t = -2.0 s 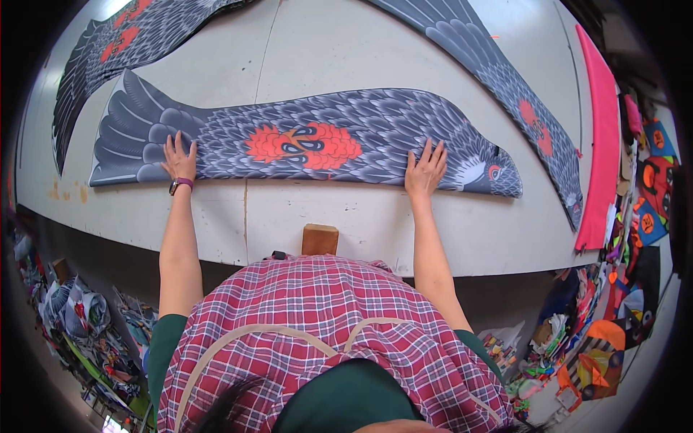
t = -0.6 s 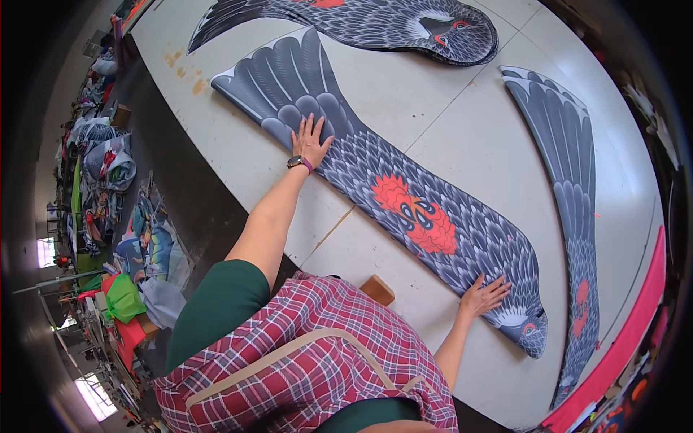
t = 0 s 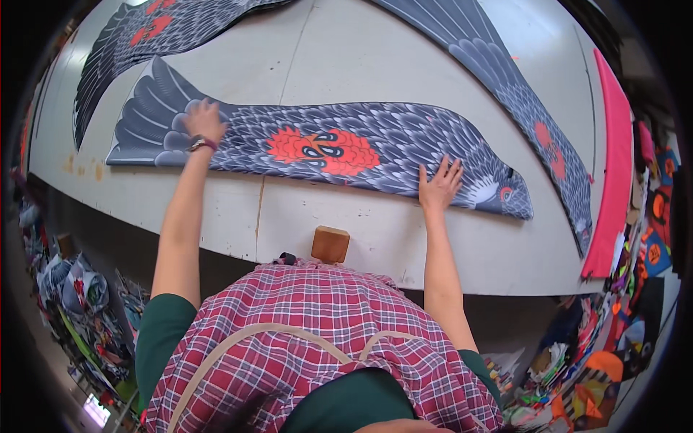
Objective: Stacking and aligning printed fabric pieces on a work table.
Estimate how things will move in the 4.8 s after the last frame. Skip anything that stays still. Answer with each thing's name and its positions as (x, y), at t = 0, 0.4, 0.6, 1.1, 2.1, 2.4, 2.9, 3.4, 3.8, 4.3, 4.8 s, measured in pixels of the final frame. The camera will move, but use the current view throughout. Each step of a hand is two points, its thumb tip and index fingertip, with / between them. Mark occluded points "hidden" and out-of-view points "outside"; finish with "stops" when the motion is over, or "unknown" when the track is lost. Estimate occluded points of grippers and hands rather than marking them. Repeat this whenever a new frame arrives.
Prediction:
wooden block: (330, 245) (330, 245) (330, 245) (330, 245) (394, 176) (525, 214) (417, 193) (429, 206) (418, 202) (350, 165) (357, 190)
left hand: (227, 124)/(219, 109) (363, 172)/(374, 151) (360, 186)/(373, 151) (335, 187)/(346, 148) (346, 181)/(358, 143) (328, 185)/(340, 146) (386, 200)/(402, 173) (290, 149)/(292, 127) (211, 114)/(206, 95) (174, 108)/(166, 96) (171, 110)/(163, 99)

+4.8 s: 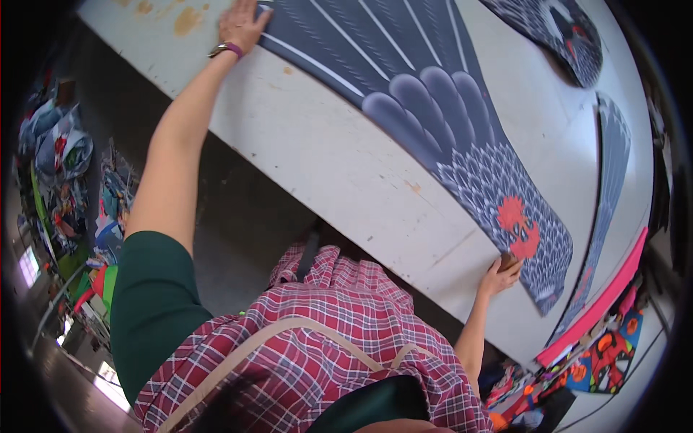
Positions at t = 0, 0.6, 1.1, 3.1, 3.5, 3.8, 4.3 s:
wooden block: (508, 262) (438, 272) (343, 279) stops
eagle-print fabric piece: (520, 225) (520, 225) (510, 286) (603, 313) (603, 326) (597, 344) (597, 344)
left hand: (268, 14)/outside (145, 112)/(139, 104) (279, 62)/(256, 72) (639, 201)/(643, 190) (641, 249)/(644, 238) (638, 280)/(646, 269) (600, 365)/(617, 357)
right hand: (499, 254)/(507, 251) (189, 54)/(175, 32) (473, 242)/(497, 238) (569, 344)/(564, 348) (574, 348)/(571, 349) (569, 358)/(568, 358) (553, 378)/(556, 375)

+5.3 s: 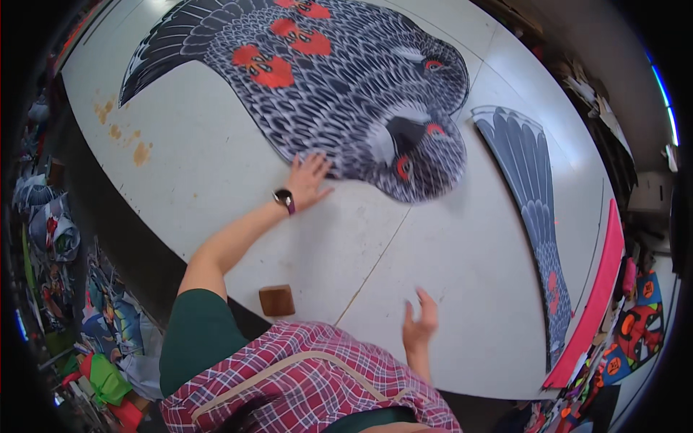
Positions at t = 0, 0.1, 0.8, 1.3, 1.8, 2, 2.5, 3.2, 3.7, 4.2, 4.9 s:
eagle-print fabric piece: (281, 52) (325, 109) (425, 241) (433, 282) (430, 292) (426, 295) (416, 282) (401, 298) (390, 269) (382, 254) (376, 237)
left hand: (331, 192)/(331, 165) (388, 284)/(392, 264) (366, 325)/(359, 303) (258, 298)/(270, 283) (236, 181)/(238, 180) (276, 175)/(284, 157) (232, 234)/(236, 234) (317, 264)/(309, 242) (318, 248)/(312, 225) (298, 219)/(289, 195) (281, 203)/(267, 181)
right hand: (409, 306)/(418, 294) (416, 330)/(423, 316) (487, 366)/(487, 358) (505, 387)/(508, 377) (531, 354)/(530, 351) (527, 335)/(531, 330) (526, 330)/(514, 337) (480, 331)/(498, 325) (472, 314)/(490, 311) (477, 301)/(495, 293) (479, 285)/(498, 275)

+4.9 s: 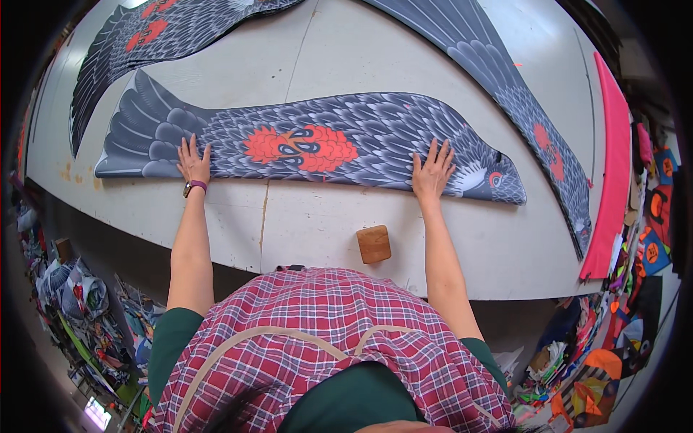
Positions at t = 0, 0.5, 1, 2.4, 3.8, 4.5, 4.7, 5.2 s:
eagle-print fabric piece: (301, 143) (291, 159) (299, 164) (300, 150) stops
right hand: (418, 156)/(438, 140) (421, 170)/(442, 154) (426, 178)/(447, 164) unknown

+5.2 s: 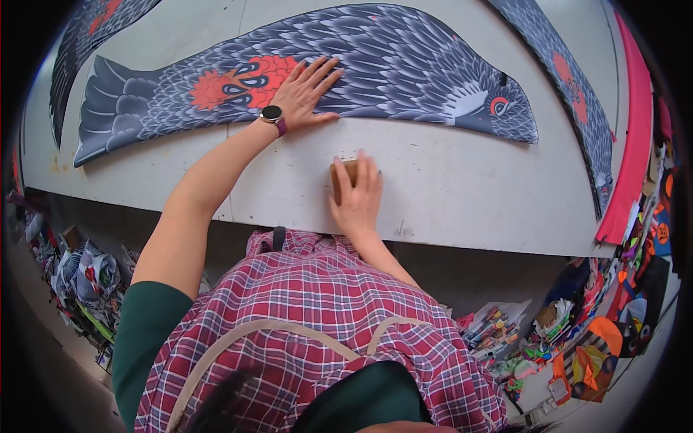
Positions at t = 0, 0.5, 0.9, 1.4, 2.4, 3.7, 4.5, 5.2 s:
wooden block: (346, 180) (369, 105) (522, 126) (383, 133) (437, 167) (86, 135) (190, 162) (190, 162)
eagle-print fabric piece: (247, 81) (247, 81) (247, 81) (247, 81) (247, 81) (247, 81) (192, 117) (349, 25)
left hand: (338, 114)/(343, 68) (330, 113)/(335, 68) (327, 111)/(331, 68) (324, 128)/(330, 101) (95, 128)/(82, 125) (133, 225)/(124, 225) (127, 211)/(122, 236) (136, 73)/(138, 70)
right hand: (331, 199)/(339, 163) (365, 117)/(361, 94) (513, 124)/(535, 117) (371, 132)/(399, 126) (426, 163)/(448, 159) (86, 151)/(74, 144) (327, 53)/(355, 48) (478, 23)/(475, 23)

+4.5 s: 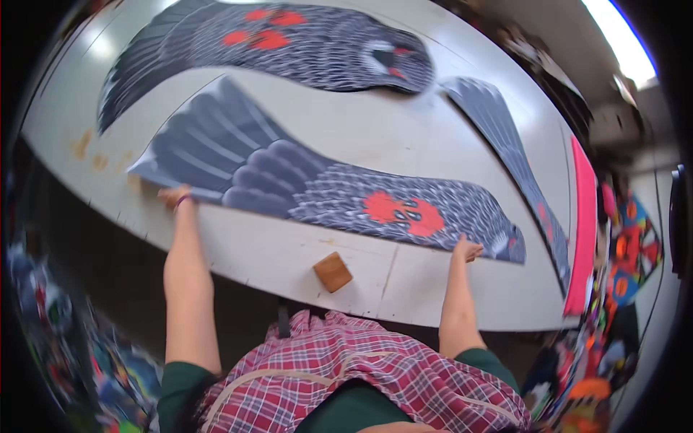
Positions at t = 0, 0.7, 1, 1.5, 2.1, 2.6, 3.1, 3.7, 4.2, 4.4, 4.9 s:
eagle-print fabric piece: (403, 211) (489, 226) (522, 214) (524, 215) (531, 220) stops
eagle-print fabric piece: (265, 29) (265, 29) (265, 29) (265, 29) (265, 29) (265, 29) (265, 29) (288, 70) (323, 116) (357, 160) (363, 175)
left hand: (186, 183)/(157, 194) (311, 92)/(314, 92) (393, 67)/(399, 69) (395, 99)/(399, 100) (416, 128)/(415, 120) (380, 155)/(375, 143) (323, 149)/(314, 136) (342, 130)/(335, 116) (360, 220)/(362, 206) (313, 223)/(314, 202) (295, 190)/(293, 161)
right hand: (463, 235)/(482, 244) (547, 257)/(546, 257) (584, 275)/(584, 273) (547, 282)/(543, 283) (540, 284)/(544, 288) (521, 285)/(525, 288) (489, 275)/(495, 273) (440, 268)/(445, 264) (378, 215)/(379, 200) (391, 256)/(393, 239) (426, 270)/(422, 260)

